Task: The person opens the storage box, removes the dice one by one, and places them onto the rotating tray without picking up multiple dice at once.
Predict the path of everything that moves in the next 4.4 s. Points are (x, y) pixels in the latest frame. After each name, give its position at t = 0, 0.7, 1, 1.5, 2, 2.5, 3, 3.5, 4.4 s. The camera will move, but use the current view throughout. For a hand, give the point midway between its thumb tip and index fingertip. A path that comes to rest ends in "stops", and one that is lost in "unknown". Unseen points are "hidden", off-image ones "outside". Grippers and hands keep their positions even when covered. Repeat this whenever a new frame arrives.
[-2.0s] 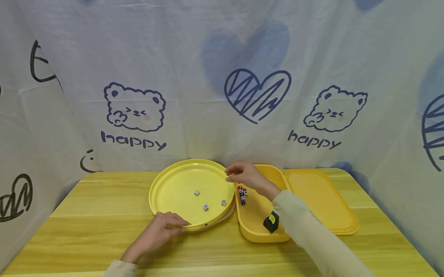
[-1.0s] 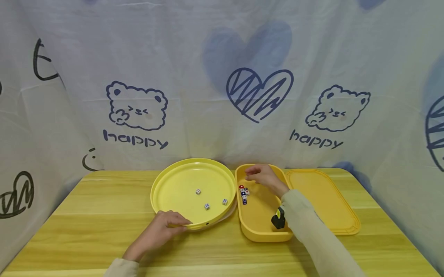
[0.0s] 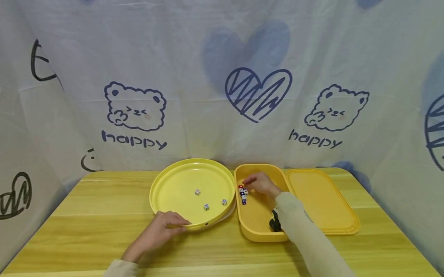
blue die: (245, 189) (245, 189) (245, 189) (245, 187) (245, 182) (242, 178) (236, 175) (221, 182) (212, 199)
right hand: (243, 184) (243, 186) (244, 187) (243, 185) (243, 181) (240, 177) (233, 174) (219, 181) (213, 198)

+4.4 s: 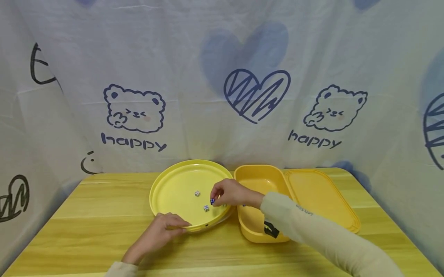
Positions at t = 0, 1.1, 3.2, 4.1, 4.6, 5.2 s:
red die: (240, 188) (240, 188) (240, 188) (240, 187) (242, 184) (244, 166)
right hand: (212, 200) (219, 194) (241, 183) (238, 185) (239, 183) (242, 166)

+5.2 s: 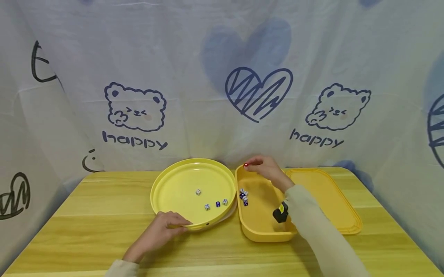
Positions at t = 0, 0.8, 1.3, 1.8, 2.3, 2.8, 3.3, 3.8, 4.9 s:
red die: (246, 165) (242, 174) (227, 189) (215, 197) (203, 209) (203, 208) (203, 207) (205, 220) (205, 220)
right hand: (243, 165) (240, 174) (225, 187) (214, 196) (203, 207) (202, 207) (203, 205) (204, 203) (211, 166)

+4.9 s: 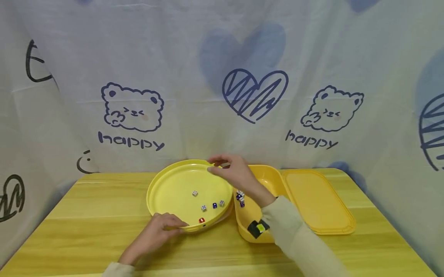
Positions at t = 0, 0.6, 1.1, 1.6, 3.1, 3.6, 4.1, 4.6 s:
white die: (242, 194) (242, 194) (242, 194) (242, 194) (242, 192) (244, 187) (246, 182) (244, 176)
right hand: (208, 165) (235, 161) (238, 171) (241, 184) (239, 189) (240, 184) (241, 178) (241, 173)

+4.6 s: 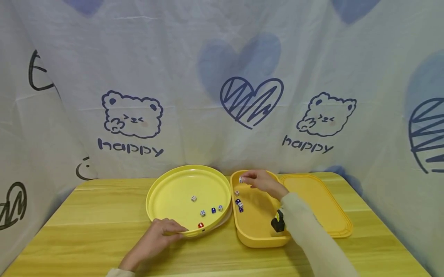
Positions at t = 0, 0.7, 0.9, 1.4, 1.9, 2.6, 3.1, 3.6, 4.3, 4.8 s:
white die: (242, 180) (241, 176) (240, 178) (227, 193) (208, 205) (197, 216) (199, 216) (200, 215) hidden hidden
right hand: (239, 177) (240, 174) (238, 176) (224, 190) (206, 200) (195, 211) (198, 210) (200, 210) (201, 207) (199, 202)

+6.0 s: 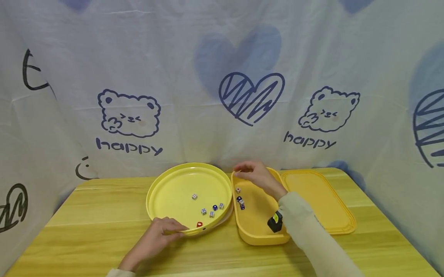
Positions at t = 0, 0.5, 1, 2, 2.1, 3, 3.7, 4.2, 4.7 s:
white die: (238, 190) (238, 190) (238, 190) (239, 192) (239, 192) (239, 190) (239, 177) (228, 178) (216, 192)
right hand: (233, 170) (238, 177) (238, 181) (236, 190) (236, 190) (237, 188) (236, 175) (225, 175) (215, 190)

